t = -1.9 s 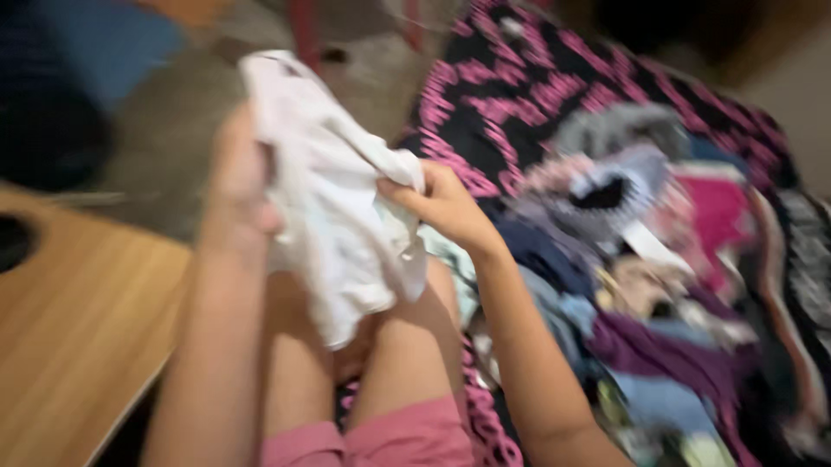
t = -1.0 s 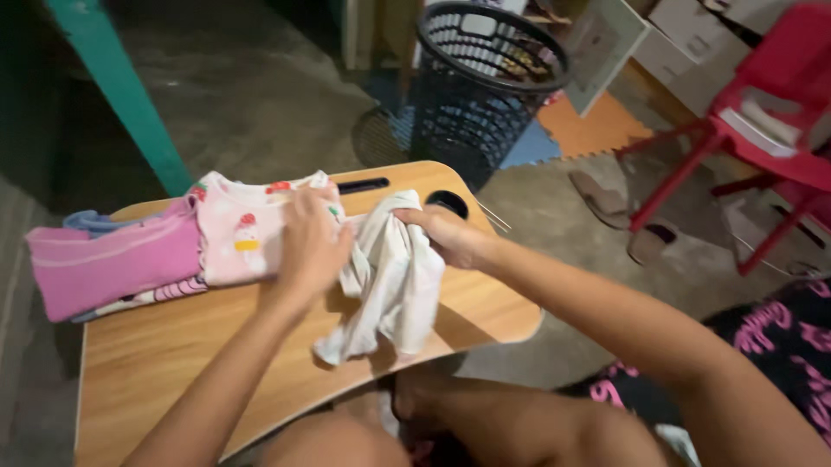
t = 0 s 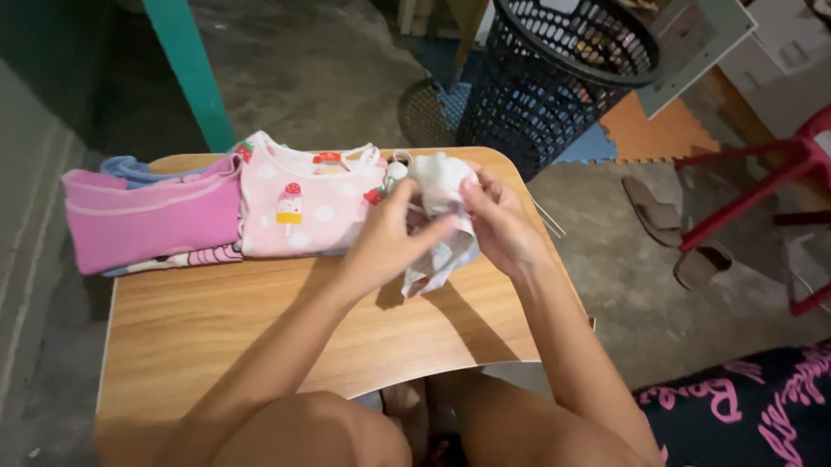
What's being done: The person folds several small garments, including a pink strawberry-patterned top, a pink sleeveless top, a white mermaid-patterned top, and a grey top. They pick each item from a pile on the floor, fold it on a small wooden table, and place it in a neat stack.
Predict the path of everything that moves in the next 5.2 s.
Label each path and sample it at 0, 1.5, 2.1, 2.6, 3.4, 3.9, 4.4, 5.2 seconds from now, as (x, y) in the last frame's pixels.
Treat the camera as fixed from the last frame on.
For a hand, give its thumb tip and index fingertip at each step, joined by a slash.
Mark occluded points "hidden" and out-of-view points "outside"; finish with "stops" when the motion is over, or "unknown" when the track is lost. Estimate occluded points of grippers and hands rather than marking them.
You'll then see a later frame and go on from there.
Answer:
white mermaid-patterned top: (439, 221) (433, 226) (452, 265) (426, 250) (417, 248) (409, 261) (438, 232) (477, 255)
left hand: (448, 222)/(436, 198) (363, 195)/(388, 190) (402, 245)/(406, 247) (402, 239)/(405, 224) (349, 228)/(355, 211) (341, 270)/(314, 270) (354, 185)/(327, 144) (374, 109)/(363, 103)
right hand: (465, 182)/(449, 167) (514, 200)/(522, 176) (524, 196)/(508, 184) (506, 208)/(491, 199) (577, 197)/(567, 188) (476, 232)/(485, 240) (535, 180)/(534, 164) (601, 125)/(611, 117)

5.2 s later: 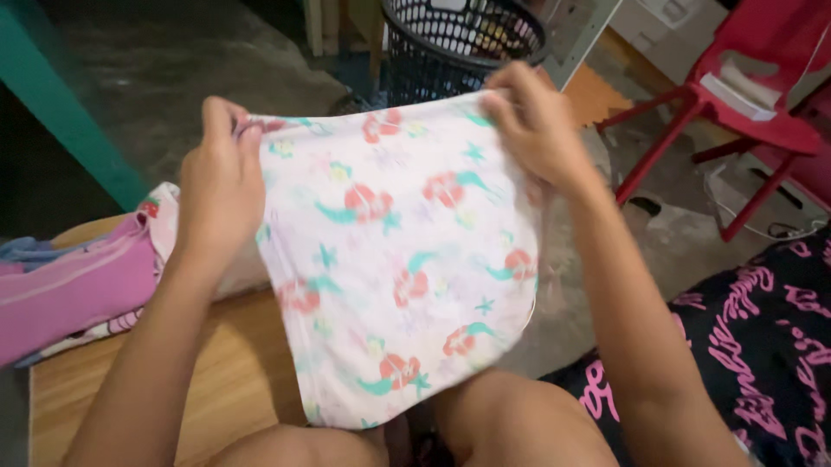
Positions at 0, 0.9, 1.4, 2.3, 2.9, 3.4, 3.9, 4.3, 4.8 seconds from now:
white mermaid-patterned top: (396, 253) (362, 258) (364, 272) (364, 253) (376, 268) (385, 273) (387, 279) (386, 287) (393, 289)
left hand: (251, 128)/(239, 123) (341, 377)/(335, 315) (295, 390)/(305, 361) (308, 303)/(294, 297) (326, 308)/(300, 301) (298, 217)/(297, 201) (316, 235)/(308, 223) (301, 311)/(321, 290) (336, 315)/(340, 283)
right hand: (489, 103)/(497, 94) (480, 270)/(475, 253) (455, 349)/(456, 330) (447, 240)/(450, 242) (449, 265)/(455, 250) (413, 197)/(404, 187) (406, 207)/(404, 183) (453, 239)/(449, 235) (464, 247)/(452, 221)

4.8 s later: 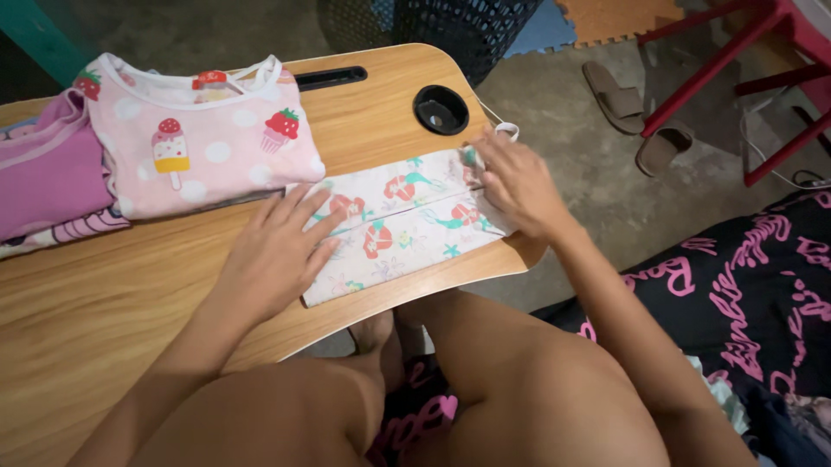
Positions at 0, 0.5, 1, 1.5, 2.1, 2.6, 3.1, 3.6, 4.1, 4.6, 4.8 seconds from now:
white mermaid-patterned top: (403, 221) (401, 214) (397, 208) (442, 202) (451, 200) (441, 202) (429, 194) (403, 209) (383, 200) (371, 208) (262, 177)
left hand: (333, 245)/(340, 208) (289, 203)/(298, 181) (302, 205)/(285, 184) (404, 170)/(400, 159) (401, 176)/(384, 148) (400, 166)/(392, 141) (449, 256)/(453, 240) (362, 235)/(377, 225) (346, 198)/(342, 206) (342, 199)/(321, 173) (224, 177)/(226, 155)
right hand: (491, 177)/(481, 144) (394, 276)/(381, 258) (308, 298)/(300, 279) (451, 232)/(463, 222) (471, 223)/(482, 212) (479, 243)/(494, 224) (510, 187)/(468, 174) (464, 195)/(451, 196) (425, 160)/(431, 173) (413, 175)/(409, 178) (340, 137)/(344, 124)

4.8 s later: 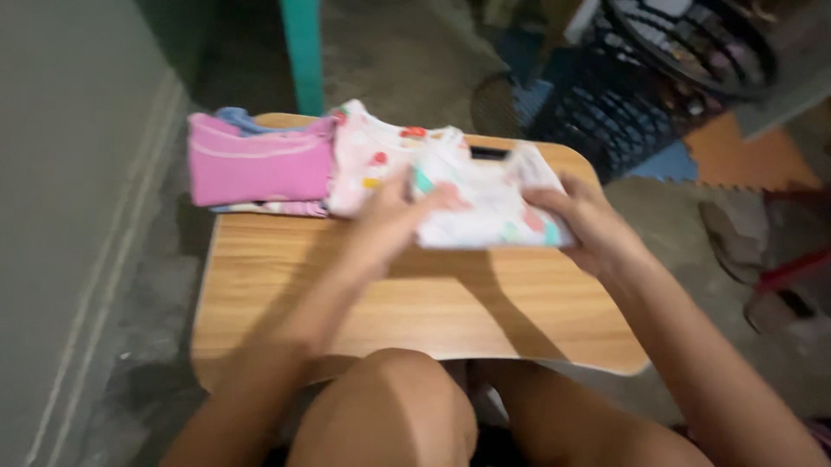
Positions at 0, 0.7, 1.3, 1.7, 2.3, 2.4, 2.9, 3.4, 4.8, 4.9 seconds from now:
white mermaid-patterned top: (487, 205) (272, 158) (375, 62) stops
left hand: (450, 196)/(444, 181) (221, 134)/(187, 117) (523, 199)/(512, 190) outside outside outside outside outside outside outside
right hand: (532, 194)/(529, 184) (323, 174)/(334, 150) (559, 221)/(560, 194) outside outside outside outside outside outside outside

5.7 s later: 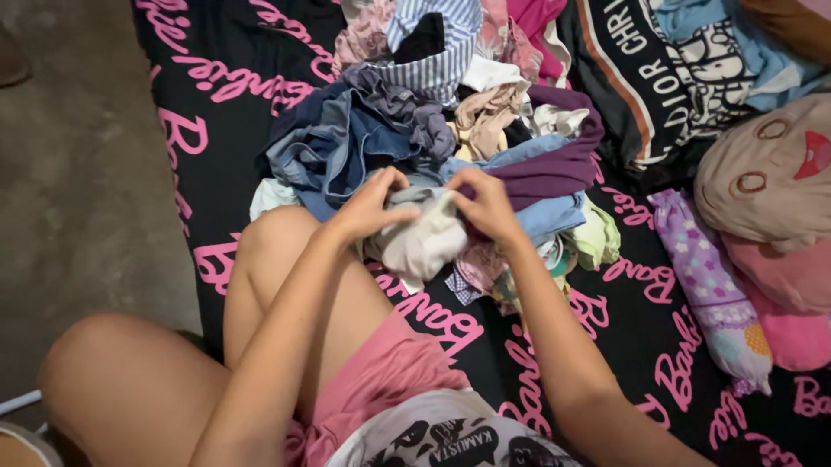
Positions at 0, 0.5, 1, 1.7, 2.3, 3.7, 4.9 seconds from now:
grey top with white straps: (405, 202) (380, 224) outside hidden hidden hidden hidden
small cream-white garment: (426, 241) (412, 268) (412, 268) hidden hidden hidden hidden
left hand: (414, 212)/(404, 192) (382, 164)/(382, 175) outside unknown
right hand: (449, 196)/(450, 189) (407, 220)/(406, 195) (52, 319)/(60, 289) unknown

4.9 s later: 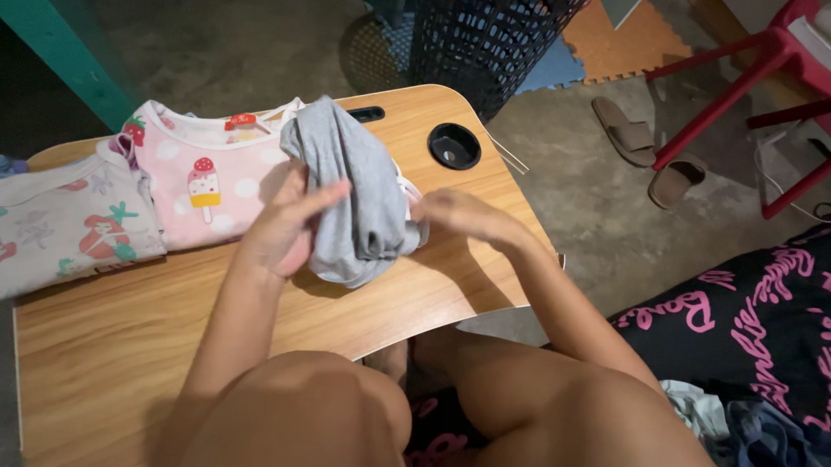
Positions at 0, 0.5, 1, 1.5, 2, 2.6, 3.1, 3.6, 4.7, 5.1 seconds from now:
grey top with white straps: (353, 195) (374, 199) (393, 189) (382, 190) (374, 181) (385, 164) (405, 203) (401, 207) (410, 199) (394, 156)
left hand: (340, 185)/(339, 147) (313, 193)/(314, 177) (305, 187)/(299, 160) (266, 150)/(248, 132) (413, 270)/(424, 236) (423, 222)/(398, 209) (329, 179)/(316, 167) (316, 174)/(295, 174) (372, 239)/(345, 240) (260, 123)/(271, 115)
right hand: (411, 212)/(416, 218) (499, 129)/(487, 136) (543, 101)/(518, 115) (540, 117)/(527, 112) (473, 201)/(479, 200) (484, 136)/(468, 129) (521, 147)/(528, 138) (472, 179)/(490, 186) (482, 181)/(482, 183) (548, 106)/(564, 130)

